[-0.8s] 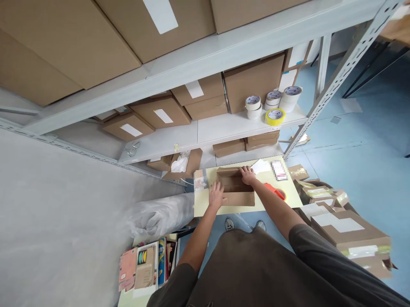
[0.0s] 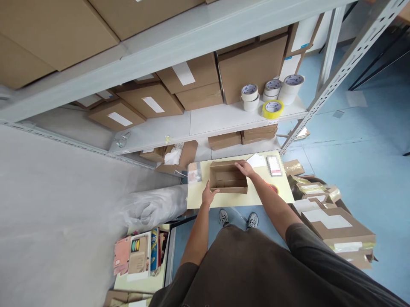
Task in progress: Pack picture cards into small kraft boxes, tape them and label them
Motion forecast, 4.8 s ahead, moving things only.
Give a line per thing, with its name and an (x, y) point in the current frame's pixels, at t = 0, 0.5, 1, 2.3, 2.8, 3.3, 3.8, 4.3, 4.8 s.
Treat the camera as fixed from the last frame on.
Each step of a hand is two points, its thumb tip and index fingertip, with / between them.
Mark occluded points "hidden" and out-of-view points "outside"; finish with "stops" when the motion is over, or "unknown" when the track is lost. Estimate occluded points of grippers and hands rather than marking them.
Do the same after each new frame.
wrapped pack of picture cards: (194, 172) (194, 172) (194, 172) (192, 174) (186, 168) (225, 168) (226, 177) (225, 181) (225, 181)
left hand: (218, 190)/(208, 180) (219, 188)/(210, 181) (219, 190)/(213, 184) (188, 183)/(189, 179) (180, 176)/(181, 172) (223, 178)/(222, 176) (228, 183)/(227, 186) (205, 182)/(199, 178) (219, 206)/(221, 189)
right hand: (235, 165)/(233, 162) (231, 177)/(232, 161) (231, 175)/(233, 162) (195, 180)/(199, 172) (194, 171)/(196, 159) unknown

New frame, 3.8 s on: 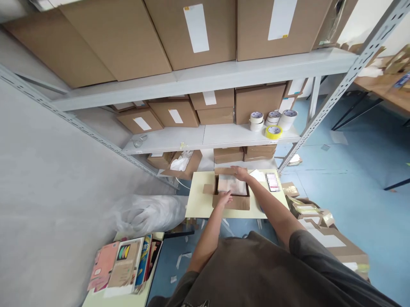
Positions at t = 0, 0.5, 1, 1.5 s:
left hand: (233, 190)/(231, 193) (211, 188)/(204, 184) (222, 213)/(224, 197) (220, 190)/(213, 181)
right hand: (236, 175)/(229, 167) (247, 186)/(247, 176) (244, 182)/(245, 171) (244, 186)/(243, 183)

